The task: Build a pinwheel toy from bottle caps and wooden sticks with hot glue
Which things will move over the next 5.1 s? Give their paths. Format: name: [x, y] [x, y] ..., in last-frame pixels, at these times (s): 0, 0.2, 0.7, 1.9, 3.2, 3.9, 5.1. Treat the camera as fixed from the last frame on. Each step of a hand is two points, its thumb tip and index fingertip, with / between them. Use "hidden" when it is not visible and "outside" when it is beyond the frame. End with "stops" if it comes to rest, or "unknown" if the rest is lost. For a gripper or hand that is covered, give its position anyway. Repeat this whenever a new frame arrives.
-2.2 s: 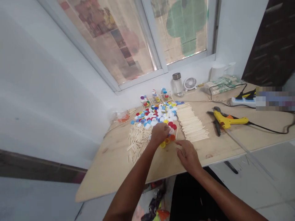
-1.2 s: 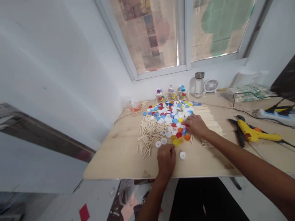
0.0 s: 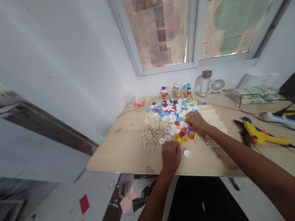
white bottle cap with hole: hidden [191, 120] [199, 150] stops
left hand: [177, 147]/[180, 147] [178, 147]/[180, 147] [178, 148]/[182, 143] [178, 146]/[181, 144] [177, 146]/[181, 143] [203, 178]/[208, 178] [209, 186]/[215, 185]
right hand: [188, 126]/[186, 123] [192, 123]/[191, 119] [201, 153]/[198, 148] [200, 130]/[196, 131] unknown

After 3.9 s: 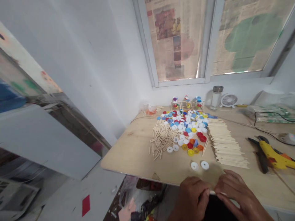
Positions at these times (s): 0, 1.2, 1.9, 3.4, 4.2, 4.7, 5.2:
long wooden stick: [213, 193] [217, 195] [216, 196] [212, 187] [204, 188] [212, 190] [214, 195]
left hand: [210, 193]/[215, 194] [216, 202]/[223, 205] [216, 202]/[223, 208] [212, 190]/[215, 204] [201, 174]/[211, 180] [211, 187]/[220, 197] [214, 190]/[223, 207]
right hand: [217, 197]/[216, 197] [219, 198]/[214, 193] [219, 197]/[214, 200] [216, 186]/[215, 193] [247, 205]/[244, 207] [222, 189]/[215, 184] [217, 187]/[215, 190]

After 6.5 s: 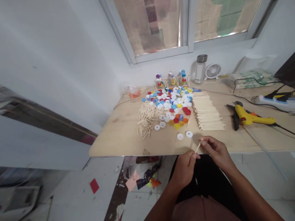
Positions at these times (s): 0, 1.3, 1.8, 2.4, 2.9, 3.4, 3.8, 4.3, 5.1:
long wooden stick: [198, 147] [202, 150] [204, 158] [199, 157] [193, 155] [190, 153] [189, 152] [187, 150] [190, 150]
left hand: [195, 154]/[202, 159] [199, 158]/[203, 163] [198, 163]/[204, 168] [189, 159]/[196, 157] [185, 157]/[184, 157] [180, 152]/[179, 153] [180, 152]/[178, 152] [179, 149]/[177, 149] [178, 149]/[181, 149]
right hand: [201, 141]/[199, 142] [211, 159]/[213, 163] [213, 152]/[210, 154] [210, 154]/[209, 158] [204, 154]/[202, 157] [201, 152]/[199, 155] [200, 152]/[198, 156] [199, 152]/[197, 156] [200, 151]/[200, 160]

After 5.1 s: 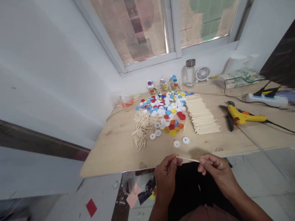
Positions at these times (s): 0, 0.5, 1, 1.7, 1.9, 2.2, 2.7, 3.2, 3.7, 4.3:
white bottle cap with hole: [177, 144] [177, 144] [177, 144] [177, 144] [177, 144] [177, 144] [176, 145] [171, 145] stops
white bottle cap with hole: [186, 140] [186, 140] [186, 140] [186, 140] [186, 140] [186, 140] [186, 141] [186, 145] stops
long wooden stick: [188, 159] [195, 148] [193, 128] [185, 127] [185, 126] stops
left hand: [176, 159]/[179, 158] [173, 153]/[175, 151] [175, 151]/[176, 146] [175, 151]/[177, 145] [175, 151]/[177, 145] [175, 151]/[178, 147] [176, 150]/[178, 150] [169, 151]/[169, 145] [141, 142]/[141, 140] [140, 133]/[142, 132]
right hand: [198, 158]/[199, 168] [207, 151]/[204, 154] [198, 131]/[196, 131] [184, 133]/[185, 132] [183, 133]/[185, 133] [184, 131]/[186, 132] [186, 143]/[185, 139] [185, 146]/[183, 142] [186, 148]/[183, 142] [187, 146]/[184, 144]

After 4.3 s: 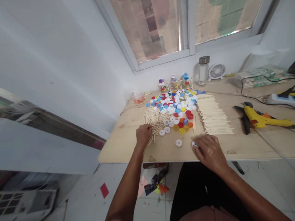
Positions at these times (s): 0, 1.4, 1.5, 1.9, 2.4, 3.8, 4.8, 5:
short wooden stick: hidden hidden hidden hidden [180, 151] [209, 204] [206, 196] [206, 184]
left hand: [150, 129]/[152, 128] [145, 122]/[145, 123] unknown
right hand: [195, 145]/[193, 143] [196, 145]/[193, 144] [196, 145]/[193, 144] [196, 145]/[193, 144] [200, 145]/[197, 141] [211, 201]/[214, 212] [209, 198]/[209, 205] [209, 185]/[210, 192]

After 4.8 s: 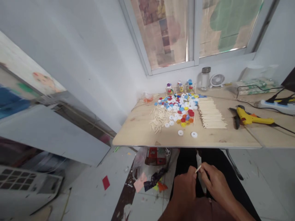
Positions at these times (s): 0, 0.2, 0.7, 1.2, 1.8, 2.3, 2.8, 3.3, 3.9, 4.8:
short wooden stick: [198, 169] [198, 159] [197, 142] [191, 131] [186, 132] [195, 129] [193, 128] [192, 128] hidden hidden
left hand: [197, 173]/[199, 178] [196, 164]/[200, 167] [194, 144]/[198, 149] [189, 133]/[192, 137] [184, 133]/[185, 138] [157, 121]/[158, 122] [158, 120]/[159, 122] [160, 131]/[157, 134] [151, 118]/[152, 120] [156, 127]/[154, 128]
right hand: [200, 169]/[200, 176] [201, 159]/[201, 166] [199, 141]/[198, 150] [193, 131]/[193, 137] [192, 131]/[191, 134] [196, 131]/[194, 131] [193, 130]/[191, 129] [192, 129]/[190, 130] [190, 129]/[188, 129] [192, 130]/[189, 129]

